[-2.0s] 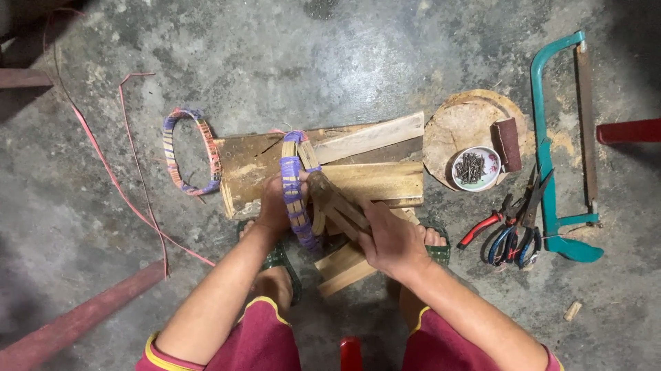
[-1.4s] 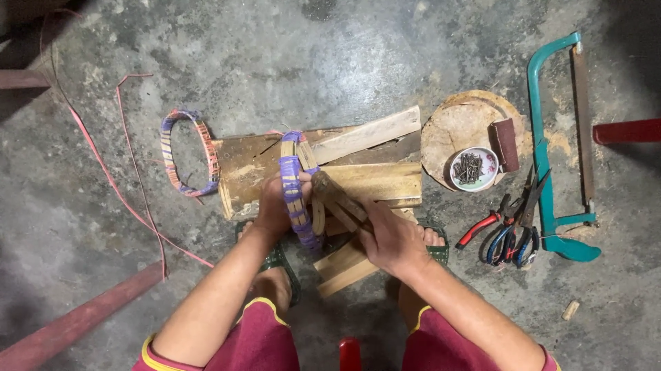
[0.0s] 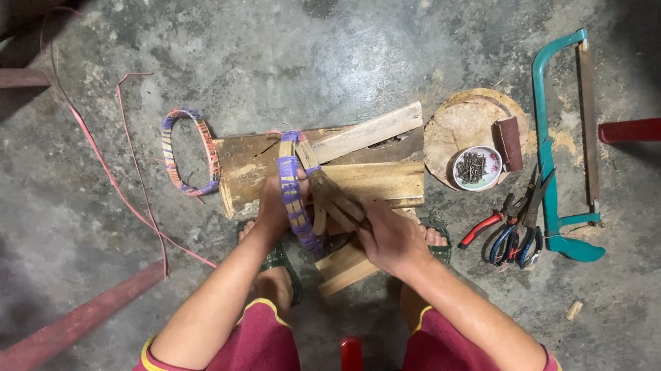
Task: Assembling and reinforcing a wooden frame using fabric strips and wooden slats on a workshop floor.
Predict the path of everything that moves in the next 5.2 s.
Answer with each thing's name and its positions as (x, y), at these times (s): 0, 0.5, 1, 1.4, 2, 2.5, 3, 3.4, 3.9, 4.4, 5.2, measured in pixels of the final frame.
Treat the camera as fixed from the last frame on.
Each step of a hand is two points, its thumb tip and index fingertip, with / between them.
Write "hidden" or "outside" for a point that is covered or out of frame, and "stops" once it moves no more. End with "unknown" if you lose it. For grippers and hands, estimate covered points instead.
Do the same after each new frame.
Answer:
claw hammer: (340, 203) (342, 185) (351, 179) (352, 180) (343, 185) (350, 182) (342, 192) (343, 198) (340, 208) (338, 217) (338, 209)
right hand: (355, 227)/(358, 207) (356, 212)/(358, 184) (361, 217)/(367, 182) (364, 218)/(369, 189) (356, 217)/(360, 192) (366, 218)/(371, 201) (358, 217)/(358, 191) (357, 217)/(356, 190) (364, 235)/(363, 199) (359, 235)/(358, 204) (363, 228)/(360, 196)

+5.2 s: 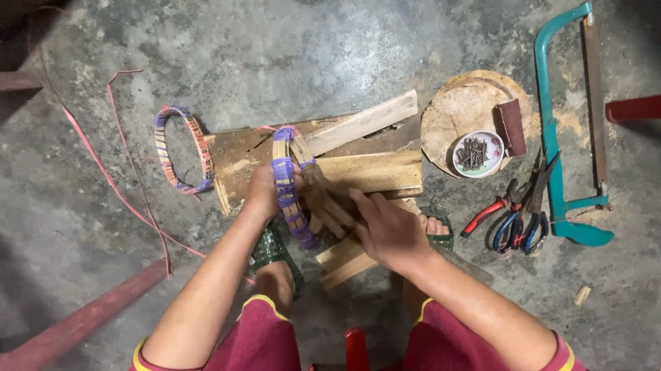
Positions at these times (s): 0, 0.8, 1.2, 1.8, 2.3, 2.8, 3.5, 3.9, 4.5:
wooden hoop frame wrapped in purple strips: (294, 188) (292, 184) (302, 194) (290, 199) (288, 196) (281, 179) (277, 178) (279, 177) (282, 185)
claw hammer: (330, 208) (389, 190) (524, 274) (485, 286) stops
pale wooden slat: (362, 123) (362, 123) (362, 123) (362, 123) (358, 149) stops
left hand: (305, 185)/(301, 174) (319, 180)/(301, 170) (314, 176)/(304, 171) (309, 179)/(290, 175) (305, 169)/(291, 169) (299, 170)/(285, 155) (292, 196)/(286, 162) (298, 203)/(307, 168) (298, 206)/(311, 179)
right hand: (358, 226)/(355, 194) (373, 218)/(387, 207) (503, 291)/(530, 282) (440, 156)/(463, 110) (404, 158)/(402, 126) (398, 208)/(392, 151) (400, 200)/(379, 139) (402, 201)/(380, 139) (407, 196)/(381, 142)

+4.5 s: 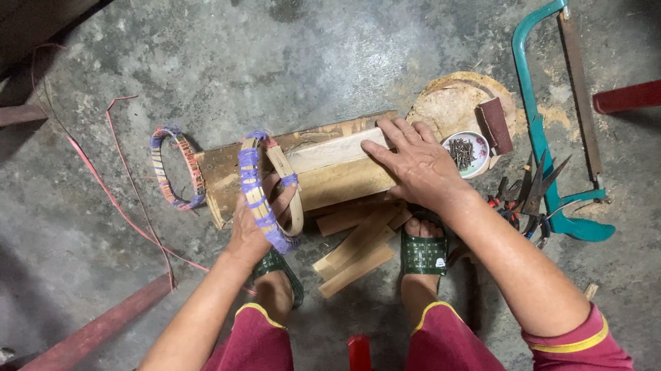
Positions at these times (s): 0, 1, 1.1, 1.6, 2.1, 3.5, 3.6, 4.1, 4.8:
wooden hoop frame wrapped in purple strips: (270, 191) (252, 201) (253, 201) (256, 204) (261, 203) stops
left hand: (287, 211)/(298, 183) (280, 211)/(287, 200) (283, 223)/(289, 200) (281, 213)/(290, 201) (284, 216)/(292, 200) (283, 213)/(291, 196) (282, 213)/(290, 197) (281, 211)/(288, 198) (285, 211)/(293, 199)
right hand: (394, 194)/(363, 142) (524, 186)/(522, 173) (495, 193)/(492, 187) (454, 168)/(457, 169) (452, 163)/(455, 157) (473, 157)/(468, 155) (474, 157)/(468, 155) (460, 158)/(452, 153) (460, 159)/(462, 154)

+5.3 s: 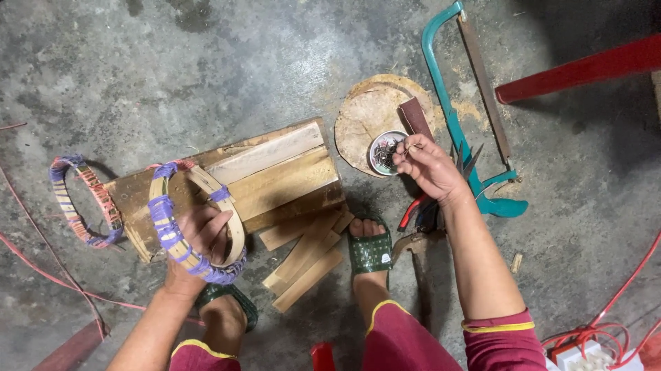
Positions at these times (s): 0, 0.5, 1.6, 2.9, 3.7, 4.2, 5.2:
wooden hoop frame wrapped in purple strips: (197, 221) (196, 221) (196, 219) (199, 216) (234, 215) (216, 214) (209, 218)
small nail: (415, 147) (405, 151) (400, 152) (395, 157) hidden hidden hidden
left hand: (224, 228)/(231, 213) (223, 226)/(229, 210) (223, 227)/(231, 208) (226, 225)/(233, 207) (232, 226)/(235, 220) (236, 231)/(230, 222) (231, 210)/(235, 211)
right hand: (410, 147)/(407, 143) (409, 155)/(400, 141) (404, 156)/(399, 135) (406, 157)/(395, 147) (271, 204)/(262, 202) (238, 210)/(233, 213) (330, 213)/(317, 205)

